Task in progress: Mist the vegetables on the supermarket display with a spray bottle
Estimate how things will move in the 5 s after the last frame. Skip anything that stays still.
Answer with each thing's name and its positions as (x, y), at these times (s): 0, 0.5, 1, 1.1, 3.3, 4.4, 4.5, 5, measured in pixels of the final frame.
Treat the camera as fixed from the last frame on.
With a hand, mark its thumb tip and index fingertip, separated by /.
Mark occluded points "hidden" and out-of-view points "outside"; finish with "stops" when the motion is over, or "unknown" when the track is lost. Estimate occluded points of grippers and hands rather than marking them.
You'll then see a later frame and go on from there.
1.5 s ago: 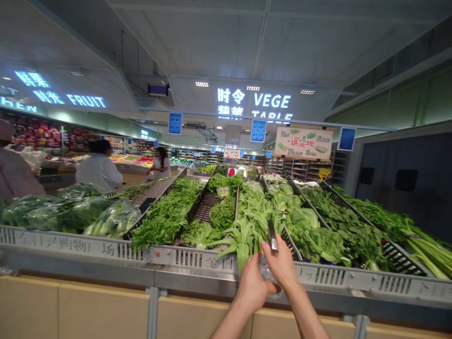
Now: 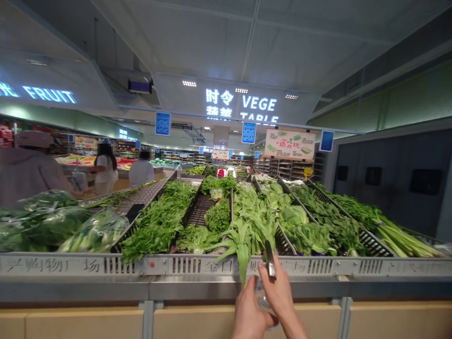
clear spray bottle with black nozzle: (266, 287) (277, 300) (309, 317) (312, 317) (295, 291) (285, 287) (284, 287) (277, 286)
right hand: (263, 264)/(263, 256) (273, 274)/(270, 270) (303, 283)/(299, 274) (307, 284)/(302, 275) (287, 260)/(286, 253) (278, 259)/(274, 253) (276, 260)/(273, 253) (272, 259)/(269, 254)

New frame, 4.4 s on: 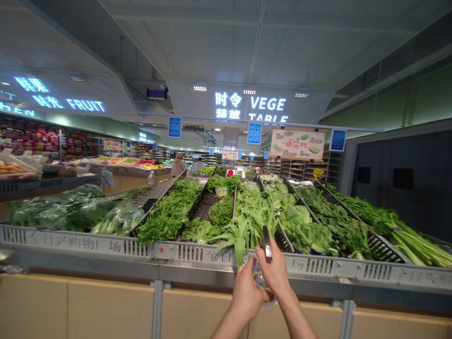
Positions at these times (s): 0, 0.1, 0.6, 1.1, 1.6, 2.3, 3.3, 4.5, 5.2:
clear spray bottle with black nozzle: (266, 270) (264, 271) (260, 270) (262, 265) (264, 258) (269, 261) (275, 270) (290, 297) (277, 293)
right hand: (260, 246)/(260, 242) (259, 247)/(259, 242) (256, 246)/(255, 243) (259, 244)/(259, 238) (260, 234)/(259, 233) (266, 237)/(266, 233) (272, 245)/(271, 240) (286, 266)/(285, 266) (272, 268)/(272, 260)

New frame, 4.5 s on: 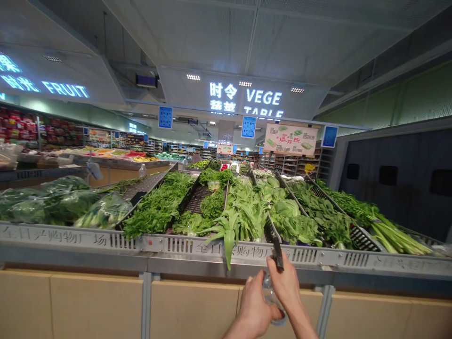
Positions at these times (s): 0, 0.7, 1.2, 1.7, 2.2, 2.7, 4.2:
clear spray bottle with black nozzle: (273, 285) (261, 283) (244, 292) (245, 285) (244, 270) (244, 270) (250, 251)
left hand: (281, 323)/(268, 278) (268, 318)/(255, 272) (249, 328)/(237, 281) (249, 317)/(239, 274) (249, 297)/(238, 261) (250, 298)/(237, 259) (253, 275)/(240, 240)
right hand: (271, 257)/(271, 257) (257, 259)/(258, 251) (241, 266)/(241, 264) (241, 262)/(243, 253) (242, 247)/(242, 244) (241, 248)/(241, 241) (245, 227)/(246, 227)

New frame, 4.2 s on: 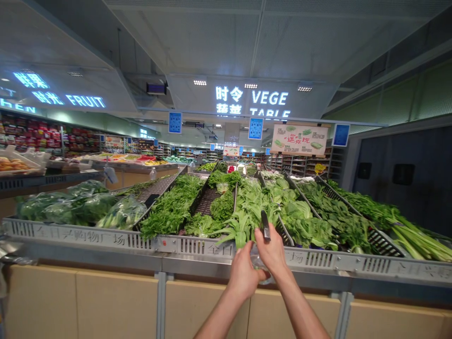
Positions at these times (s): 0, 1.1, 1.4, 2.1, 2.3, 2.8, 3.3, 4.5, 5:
clear spray bottle with black nozzle: (264, 252) (274, 262) (279, 267) (287, 276) (287, 279) (288, 283) (283, 277) (239, 267) (216, 262)
left hand: (268, 277)/(253, 241) (281, 288)/(268, 251) unknown
right hand: (258, 229)/(258, 228) (271, 236)/(270, 237) (275, 241)/(276, 238) (282, 249)/(283, 244) (283, 251)/(283, 247) (284, 253)/(284, 255) (278, 251)/(279, 246) (235, 246)/(239, 238) (214, 239)/(216, 240)

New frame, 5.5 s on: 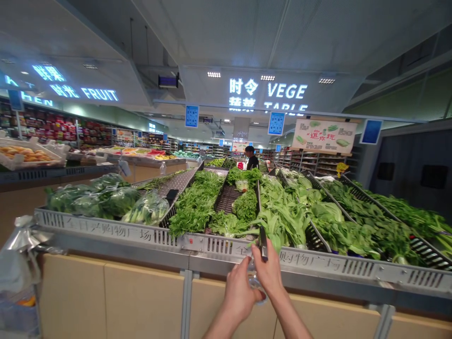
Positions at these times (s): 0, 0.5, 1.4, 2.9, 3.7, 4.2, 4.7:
clear spray bottle with black nozzle: (258, 268) (252, 255) (244, 263) (243, 260) (243, 250) stops
left hand: (263, 299)/(251, 259) (255, 277)/(250, 251) (247, 285)/(242, 259) (243, 285)/(239, 254) (244, 270)/(240, 246) (248, 266)/(243, 242) (245, 267)/(242, 244)
right hand: (256, 245)/(256, 241) (249, 233)/(250, 232) (242, 241)/(242, 240) (241, 242)/(244, 240) (242, 230)/(244, 230) (246, 226)/(248, 229) (242, 227)/(245, 227)

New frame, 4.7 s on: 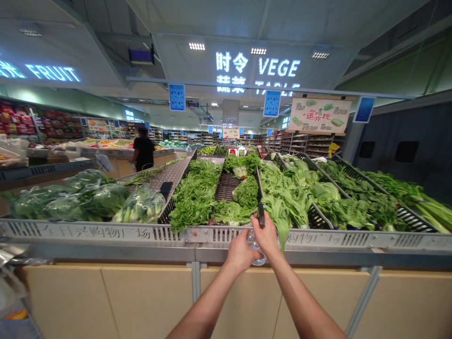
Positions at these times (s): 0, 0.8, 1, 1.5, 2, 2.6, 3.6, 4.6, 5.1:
clear spray bottle with black nozzle: (258, 237) (253, 241) (253, 232) (255, 197) (254, 192) (254, 199) (254, 237) (257, 247) (253, 251)
left hand: (262, 257)/(254, 233) (256, 261)/(249, 238) (256, 251)/(249, 227) (259, 212)/(247, 193) (259, 208)/(248, 189) (260, 212)/(250, 194) (257, 255)/(249, 232) (261, 269)/(252, 242) (258, 274)/(250, 249)
right hand: (254, 216)/(255, 216) (249, 220)/(249, 218) (248, 211)/(250, 208) (252, 178)/(253, 181) (251, 174)/(253, 176) (252, 179)/(254, 181) (251, 217)/(252, 218) (254, 227)/(255, 226) (249, 231)/(250, 229)

